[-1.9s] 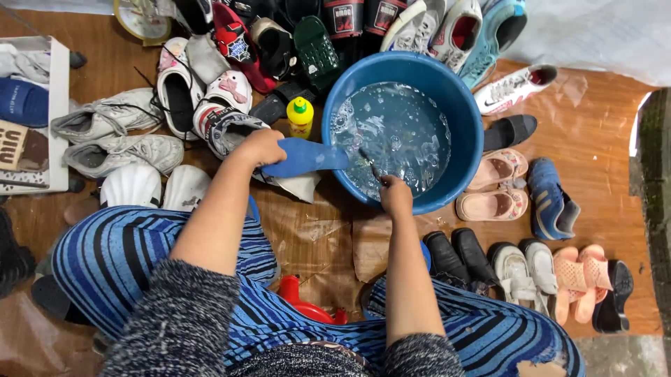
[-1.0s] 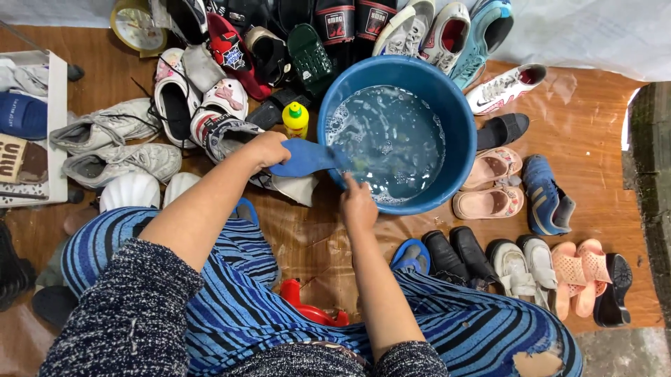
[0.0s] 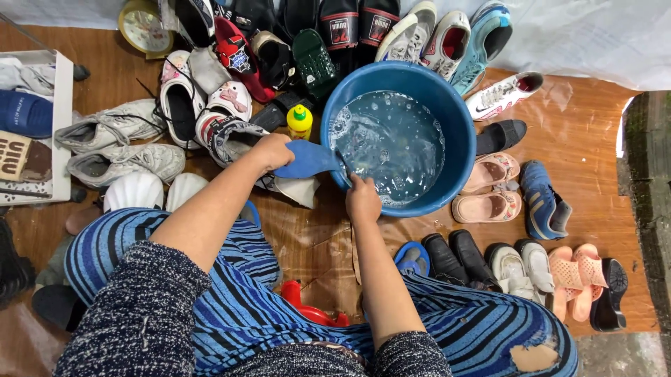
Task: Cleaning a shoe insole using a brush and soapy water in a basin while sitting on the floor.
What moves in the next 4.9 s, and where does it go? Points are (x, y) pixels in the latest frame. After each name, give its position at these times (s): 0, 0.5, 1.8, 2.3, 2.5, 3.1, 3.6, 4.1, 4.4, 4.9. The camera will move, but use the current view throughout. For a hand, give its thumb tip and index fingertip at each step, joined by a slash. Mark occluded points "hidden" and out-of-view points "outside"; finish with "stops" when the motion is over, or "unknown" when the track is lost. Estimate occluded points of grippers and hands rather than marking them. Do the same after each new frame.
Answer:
blue shoe insole: (307, 159) (309, 162) (307, 156) (380, 152) (427, 149) (426, 153) (355, 163) (317, 164) (315, 160) (313, 158)
dark toothbrush: (346, 171) (363, 172) (357, 167) (386, 129) (448, 120) (444, 130) (364, 164) (394, 163) (378, 171) (357, 176)
left hand: (288, 162)/(293, 149) (288, 161)/(292, 151) (294, 154)/(294, 142) (351, 119)/(363, 150) (360, 163)/(349, 159) (381, 193)/(368, 188) (375, 133)/(356, 140) (300, 158)/(299, 145) (297, 152)/(295, 141) (293, 156)/(293, 143)
right hand: (353, 191)/(352, 177) (371, 188)/(366, 181) (365, 190)/(362, 176) (383, 171)/(382, 166) (421, 169)/(423, 164) (419, 167)/(420, 164) (364, 178)/(367, 171) (393, 180)/(399, 168) (387, 190)/(384, 177) (363, 194)/(361, 184)

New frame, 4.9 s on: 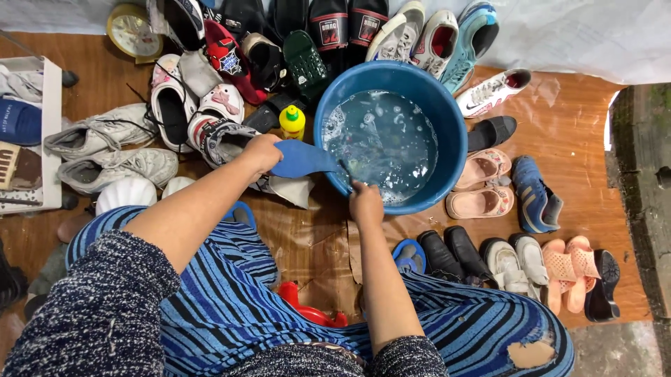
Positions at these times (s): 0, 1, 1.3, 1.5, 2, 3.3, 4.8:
blue shoe insole: (303, 159) (301, 157) (299, 157) (301, 158) (301, 158) (355, 149) (370, 181)
dark toothbrush: (348, 176) (337, 170) (351, 177) (353, 164) hidden hidden (378, 147)
left hand: (283, 157)/(283, 145) (284, 155)/(283, 144) (284, 155)/(284, 143) (281, 155)/(281, 144) (276, 152)/(282, 142) (357, 179)/(365, 155) (357, 143)/(353, 134)
right hand: (354, 194)/(353, 184) (349, 189)/(343, 174) (359, 197)/(356, 186) (360, 188)/(358, 175) (381, 195)/(376, 192) (371, 156)/(373, 159) (373, 184)/(393, 150)

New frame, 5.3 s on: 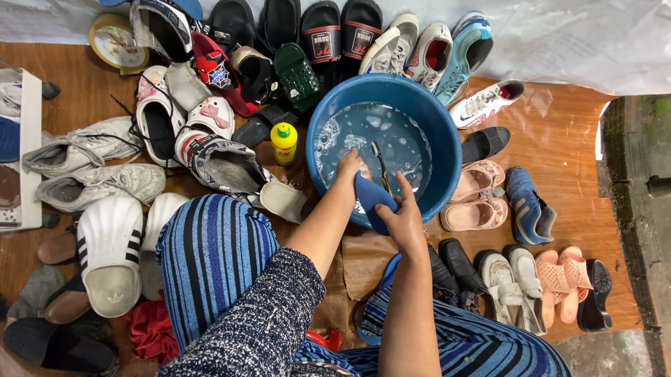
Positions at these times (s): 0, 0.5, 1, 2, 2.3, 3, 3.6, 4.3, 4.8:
blue shoe insole: (373, 197) (376, 183) (374, 188) (408, 173) (392, 173) (264, 148) (209, 147) (218, 153) (218, 153)
dark toothbrush: (383, 169) (385, 166) (379, 164) (426, 158) (422, 153) (401, 139) (373, 177) (329, 240) (328, 237)
left hand: (356, 147)/(360, 153) (375, 145)/(378, 164) (357, 146)/(367, 158) (391, 158)/(398, 177) (393, 168)/(386, 168) (216, 107)/(241, 117) (165, 136)/(180, 134) (202, 132)/(214, 138) (213, 128)/(220, 124)
right hand: (378, 206)/(399, 171) (384, 203)/(407, 170) (377, 201)/(407, 166) (406, 188)/(445, 166) (398, 177)/(437, 163) (391, 172)/(398, 161) (375, 189)/(377, 179) (341, 259)/(344, 250) (343, 253)/(343, 247)

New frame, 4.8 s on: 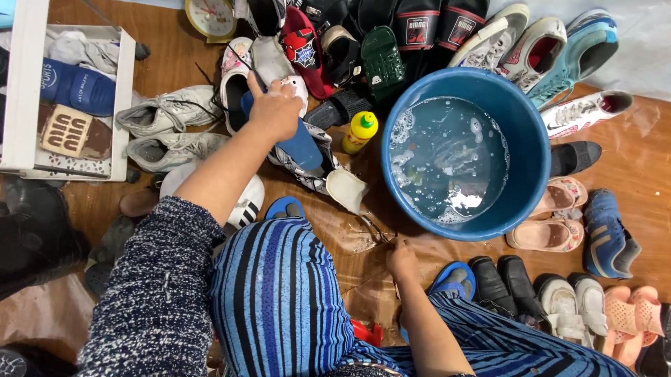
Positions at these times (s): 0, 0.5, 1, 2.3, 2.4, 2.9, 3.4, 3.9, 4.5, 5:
blue shoe insole: (290, 136) (285, 134) (283, 129) (414, 144) (431, 154) (519, 193) (540, 204) (524, 199) (399, 176) (378, 183)
dark toothbrush: (377, 232) (380, 236) (379, 236) (456, 164) (455, 166) (543, 214) (601, 218) (576, 205) (408, 171) (458, 180)
left hand: (290, 111)/(296, 106) (296, 149)/(245, 131) (299, 147)/(256, 140) (412, 116)/(399, 111) (432, 137)/(422, 134) (420, 186)/(445, 180) (421, 198)/(411, 193) (433, 162)/(430, 165) (411, 163)/(398, 158) (356, 184)/(359, 166)
right hand: (391, 252)/(391, 245) (395, 251)/(398, 245) (395, 250)/(396, 244) (431, 191)/(437, 183) (417, 194)/(447, 177) (525, 203)/(525, 215) (550, 213)/(543, 225) (525, 206)/(526, 213) (402, 193)/(410, 185) (461, 197)/(463, 194)

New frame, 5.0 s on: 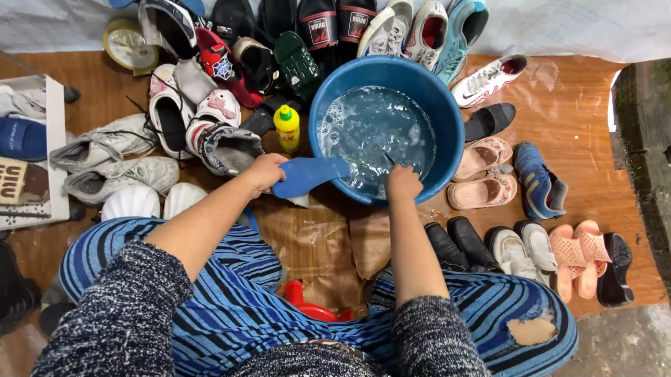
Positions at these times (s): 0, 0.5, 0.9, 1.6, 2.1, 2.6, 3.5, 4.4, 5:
blue shoe insole: (308, 174) (308, 171) (304, 164) (307, 168) (302, 163) (298, 158) stops
dark toothbrush: (390, 160) (324, 176) (336, 170) (333, 171) (368, 172) (346, 169) (361, 173) (346, 167) (364, 165)
left hand: (287, 178)/(288, 162) (295, 171)/(295, 156) (292, 166)/(290, 148) (287, 170)/(290, 154) (280, 168)/(283, 154) (275, 162)/(279, 148) (275, 161)/(279, 150) (279, 160)/(282, 148) (281, 161)/(284, 148)
right hand: (395, 176)/(398, 172) (334, 197)/(328, 179) (343, 192)/(340, 178) (346, 192)/(341, 181) (381, 185)/(373, 178) (358, 186)/(349, 177) (373, 185)/(369, 185) (355, 187)/(349, 179) (379, 184)/(370, 176)

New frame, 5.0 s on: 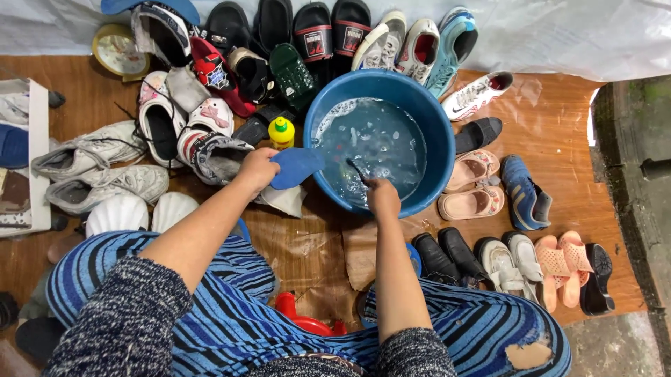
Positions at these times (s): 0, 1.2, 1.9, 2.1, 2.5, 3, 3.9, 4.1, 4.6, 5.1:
blue shoe insole: (296, 167) (300, 166) (300, 166) (303, 163) (298, 162) (301, 163) (299, 165) (296, 167) (305, 162) (331, 168)
dark toothbrush: (360, 174) (359, 191) (345, 170) (322, 172) (365, 187) (321, 175) (339, 164) (315, 171) (363, 175) (364, 142)
left hand: (278, 169)/(281, 156) (286, 165)/(286, 153) (287, 160)/(288, 150) (286, 159)/(286, 150) (277, 161)/(279, 151) (281, 160)/(281, 149) (279, 161)/(280, 153) (282, 160)/(285, 152) (282, 157)/(292, 152) (304, 160)/(310, 144)
right hand: (374, 192)/(365, 184) (374, 198)/(364, 195) (355, 195)/(351, 182) (337, 196)/(331, 184) (368, 195)/(363, 197) (332, 199)/(326, 185) (351, 186)/(345, 175) (329, 191)/(322, 179) (370, 195)/(367, 176) (348, 174)/(348, 168)

